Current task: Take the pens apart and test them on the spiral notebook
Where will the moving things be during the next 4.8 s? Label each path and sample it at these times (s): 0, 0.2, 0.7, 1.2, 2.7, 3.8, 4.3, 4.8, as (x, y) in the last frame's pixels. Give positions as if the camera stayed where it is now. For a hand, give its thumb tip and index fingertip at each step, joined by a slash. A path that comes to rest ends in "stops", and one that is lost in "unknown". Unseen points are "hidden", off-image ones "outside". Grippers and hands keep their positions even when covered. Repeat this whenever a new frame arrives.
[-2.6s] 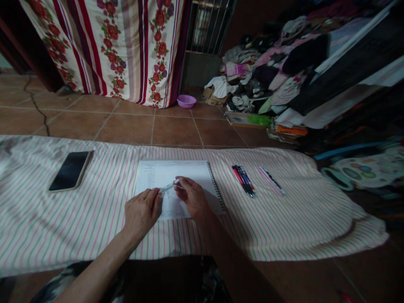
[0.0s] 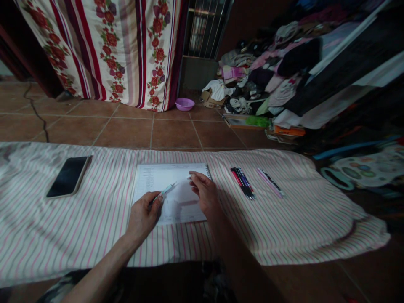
small clear pen tip cap: (189, 178) (192, 178) (194, 179) (197, 180) (196, 185) hidden hidden hidden
right hand: (192, 175)/(190, 173) (195, 176)/(193, 174) (197, 179)/(195, 177) (200, 182)/(197, 180) (194, 187)/(194, 182) (182, 185)/(179, 185) (180, 184)/(178, 186) (183, 182)/(180, 182)

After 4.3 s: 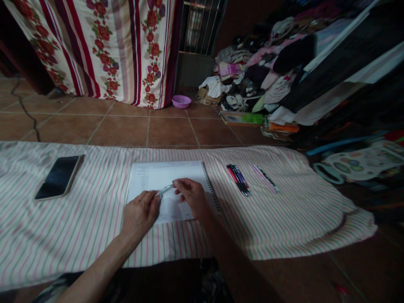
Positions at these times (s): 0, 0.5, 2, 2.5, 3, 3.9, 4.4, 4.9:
light green pen barrel: (162, 191) (161, 191) (152, 192) (154, 192) (154, 192) (157, 192) (157, 193) (157, 195)
left hand: (158, 198)/(158, 194) (158, 198)/(157, 194) (147, 199)/(147, 195) (149, 199)/(149, 195) (150, 199)/(150, 194) (153, 198)/(153, 194) (154, 199)/(154, 194) (155, 202)/(154, 194)
right hand: (175, 183)/(173, 184) (178, 180)/(175, 180) (180, 182)/(174, 180) (179, 187)/(175, 184) (186, 178)/(181, 174) (186, 180)/(184, 178) (166, 188)/(166, 187) (167, 186)/(166, 189)

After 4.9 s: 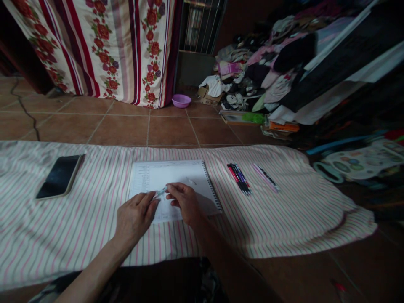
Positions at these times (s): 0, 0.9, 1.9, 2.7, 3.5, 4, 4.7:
light green pen barrel: (158, 194) (155, 194) (152, 194) (140, 196) stops
thin white ink refill: hidden hidden (172, 182) (177, 179) (171, 185) (170, 190) (164, 191)
left hand: (156, 201)/(155, 193) (148, 202)/(148, 196) (145, 203)/(145, 196) (134, 197)/(137, 192) (131, 199)/(140, 190) (143, 201)/(149, 192) (146, 201)/(152, 193)
right hand: (168, 185)/(167, 188) (169, 181)/(168, 184) (179, 175)/(178, 178) (190, 171)/(188, 172) (183, 172)/(182, 175) (180, 175)/(178, 178) (177, 180)/(174, 178)

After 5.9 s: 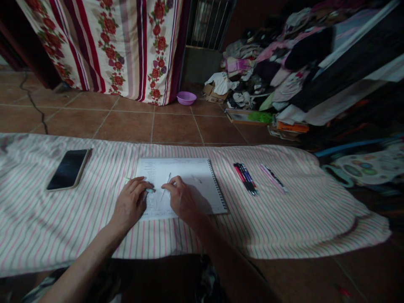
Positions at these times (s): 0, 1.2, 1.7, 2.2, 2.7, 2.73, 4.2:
light green pen barrel: (144, 187) (132, 185) (135, 183) (148, 184) (152, 185) (152, 185) (149, 189)
thin white ink refill: (166, 186) (165, 187) (165, 188) (169, 185) (174, 186) stops
left hand: (146, 192)/(153, 190) (137, 189)/(137, 183) (139, 187)/(143, 181) (153, 192)/(157, 188) (155, 193)/(160, 189) stops
right hand: (171, 190)/(162, 188) (172, 191)/(163, 187) (172, 191)/(163, 187) (170, 189)/(165, 188) (170, 188)/(172, 188) (171, 188)/(173, 187) (173, 188)/(178, 190)

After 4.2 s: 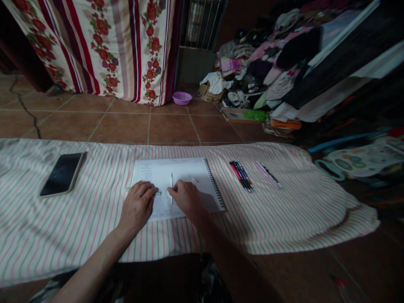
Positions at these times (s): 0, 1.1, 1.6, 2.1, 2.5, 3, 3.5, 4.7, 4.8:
light green pen barrel: (145, 191) (145, 190) (144, 191) (144, 191) (144, 191) (144, 191) (144, 191) (155, 189) (156, 189)
thin white ink refill: (172, 188) (173, 183) (170, 183) (163, 187) (163, 187) (164, 186) (174, 181) (178, 174) (178, 173)
left hand: (154, 195)/(159, 190) (156, 195)/(160, 189) (159, 193)/(163, 188) (161, 186)/(162, 187) (161, 185)/(161, 186) (160, 184)/(161, 184) (153, 192)/(160, 188) stops
right hand: (171, 189)/(175, 190) (174, 186)/(173, 188) (170, 185)/(169, 190) (164, 191)/(164, 196) (164, 191)/(162, 193) (164, 190)/(164, 194) (173, 183)/(172, 185) (176, 175)/(176, 176) (176, 174)/(175, 176)

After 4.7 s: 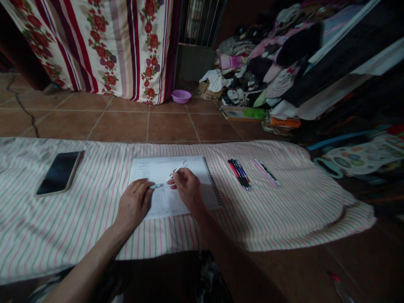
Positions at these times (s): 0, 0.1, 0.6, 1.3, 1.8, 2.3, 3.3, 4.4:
thin white ink refill: (175, 172) (176, 172) (174, 173) (173, 173) (168, 177) (166, 177) (160, 178) (163, 179)
right hand: (174, 173)/(174, 174) (173, 172)/(173, 174) (171, 173)/(172, 176) (170, 174)/(169, 177) (164, 178)/(164, 182) (160, 179)/(159, 177) (193, 173)/(191, 172) (190, 175)/(188, 175)

